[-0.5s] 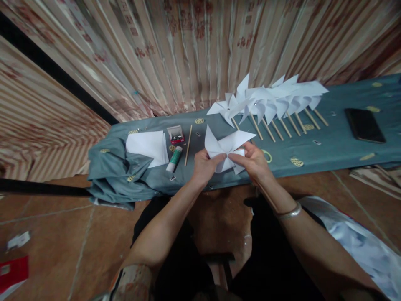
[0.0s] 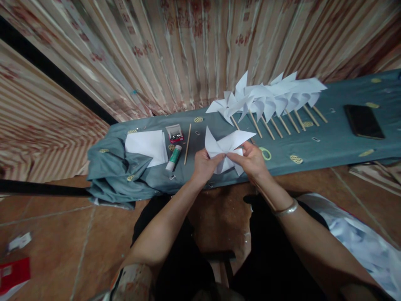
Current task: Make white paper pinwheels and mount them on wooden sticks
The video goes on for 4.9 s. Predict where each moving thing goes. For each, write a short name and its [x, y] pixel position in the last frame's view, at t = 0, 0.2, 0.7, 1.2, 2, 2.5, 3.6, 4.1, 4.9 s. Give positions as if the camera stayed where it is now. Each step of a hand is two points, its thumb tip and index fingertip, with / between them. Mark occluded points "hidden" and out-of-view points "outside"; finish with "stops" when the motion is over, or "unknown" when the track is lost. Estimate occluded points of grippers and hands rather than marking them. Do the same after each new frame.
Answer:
white paper pinwheel: [226, 151] [227, 152] [223, 152] [215, 155] [213, 156] [196, 152] [193, 159] [145, 144] [136, 142]
left hand: [227, 155]/[223, 152] [230, 159]/[225, 152] [221, 167]/[218, 159] [217, 159]/[214, 154] [213, 159]/[210, 156] [198, 154]/[195, 153] [192, 161]/[192, 158] [143, 145]/[142, 142] [135, 143]/[131, 140]
right hand: [225, 154]/[230, 145] [227, 154]/[231, 146] [222, 155]/[226, 147] [214, 158]/[219, 148] [210, 160]/[216, 151] [228, 144]/[229, 143] [209, 159]/[212, 154] [210, 158]/[210, 157] [186, 144]/[185, 144]

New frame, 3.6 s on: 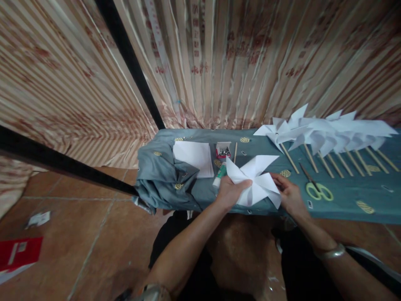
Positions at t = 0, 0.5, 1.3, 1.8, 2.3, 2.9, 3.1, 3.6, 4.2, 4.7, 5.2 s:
white paper pinwheel: [253, 180] [207, 155] [196, 151] [197, 151] [217, 157] [252, 158] [258, 157] [248, 153] [244, 152] [244, 153] [247, 154]
left hand: [254, 182]/[249, 178] [208, 156]/[203, 152] [195, 151]/[192, 147] [198, 152]/[192, 148] [219, 160]/[212, 157] [256, 160]/[245, 156] [261, 159]/[251, 156] [252, 154]/[242, 151] [248, 155]/[239, 151] [248, 155]/[240, 152] [251, 156]/[243, 153]
right hand: [264, 182]/[262, 177] [261, 181]/[258, 179] [233, 160]/[231, 160] [231, 160]/[230, 162] [257, 177]/[255, 178] [263, 178]/[258, 176] [262, 179]/[257, 177] [279, 176]/[271, 172] [256, 179]/[253, 175] [261, 179]/[253, 177] [268, 181]/[261, 181]

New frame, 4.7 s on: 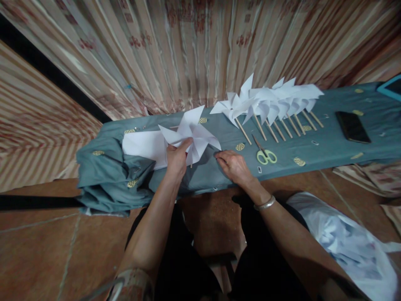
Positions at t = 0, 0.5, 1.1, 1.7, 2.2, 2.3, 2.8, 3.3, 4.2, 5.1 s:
white paper pinwheel: [192, 136] [195, 137] [203, 141] [214, 146] [229, 152] [229, 152] [229, 153] [230, 154] [228, 154] [224, 156]
small metal thumbtack: hidden hidden hidden [237, 152] [232, 155] [232, 155] [233, 156] [233, 157] [232, 159] [228, 160]
left hand: [195, 138]/[189, 136] [198, 139]/[192, 137] [204, 142]/[200, 142] [215, 147]/[212, 148] [231, 155]/[227, 154] [232, 156]/[228, 155] [232, 157]/[229, 156] [233, 158]/[229, 156] [229, 159]/[226, 161] [227, 161]/[224, 157]
right hand: [218, 159]/[212, 158] [224, 160]/[219, 160] [222, 162]/[220, 162] [240, 157]/[239, 157] [235, 158]/[235, 157] [235, 158]/[235, 157] [234, 159]/[234, 158] [235, 158]/[234, 159] [232, 160]/[232, 160] [228, 161]/[229, 161]

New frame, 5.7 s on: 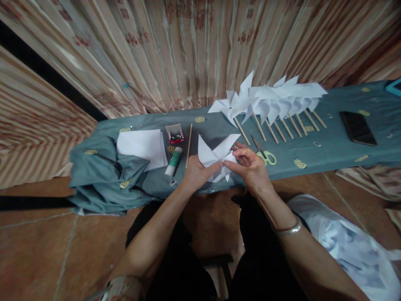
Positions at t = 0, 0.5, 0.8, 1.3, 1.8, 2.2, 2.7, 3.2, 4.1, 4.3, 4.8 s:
right hand: [224, 163]/[233, 156] [225, 164]/[225, 158] [224, 165]/[224, 161] [223, 165]/[224, 161] [222, 162]/[224, 161] [222, 162]/[225, 162] [224, 161]/[225, 159] stops

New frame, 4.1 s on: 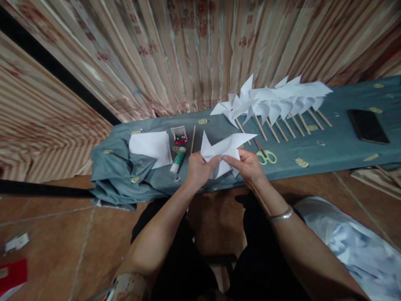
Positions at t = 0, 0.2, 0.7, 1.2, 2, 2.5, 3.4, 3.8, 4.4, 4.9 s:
white paper pinwheel: [222, 155] [223, 155] [223, 154] [223, 157] [220, 161] [219, 161] [229, 159] [234, 161] [234, 165] [241, 170]
wooden stick: [192, 143] [192, 143] [192, 143] [192, 143] [192, 143] [192, 143] [192, 144] [194, 137] [214, 151] [226, 160]
left hand: [221, 157]/[219, 155] [221, 157]/[219, 156] [221, 157]/[219, 155] [221, 160]/[219, 158] [220, 165]/[220, 162] [218, 165]/[215, 161] [199, 150]/[202, 147] [195, 150]/[201, 142] [211, 159]/[213, 156] [218, 170]/[215, 176]
right hand: [222, 157]/[223, 155] [222, 157]/[223, 156] [223, 156]/[225, 155] [223, 159]/[225, 158] [220, 163]/[223, 162] [220, 162]/[222, 161] [230, 160]/[233, 159] [236, 162]/[237, 162] [240, 166]/[238, 165] [249, 171]/[242, 166]

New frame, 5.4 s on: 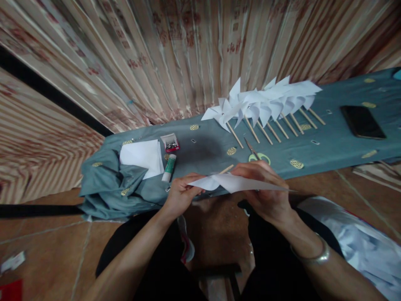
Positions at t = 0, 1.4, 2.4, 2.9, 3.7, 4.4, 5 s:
white paper pinwheel: [228, 182] [226, 183] [224, 174] [222, 174] [220, 174] [219, 174] [223, 170]
wooden stick: [219, 174] [221, 175] [208, 186] stops
right hand: [241, 179]/[230, 176] [237, 180]/[231, 177] [227, 174]/[226, 173] [224, 174]/[223, 169] [220, 176]/[223, 174] [218, 174]/[220, 170] [222, 171]/[223, 166]

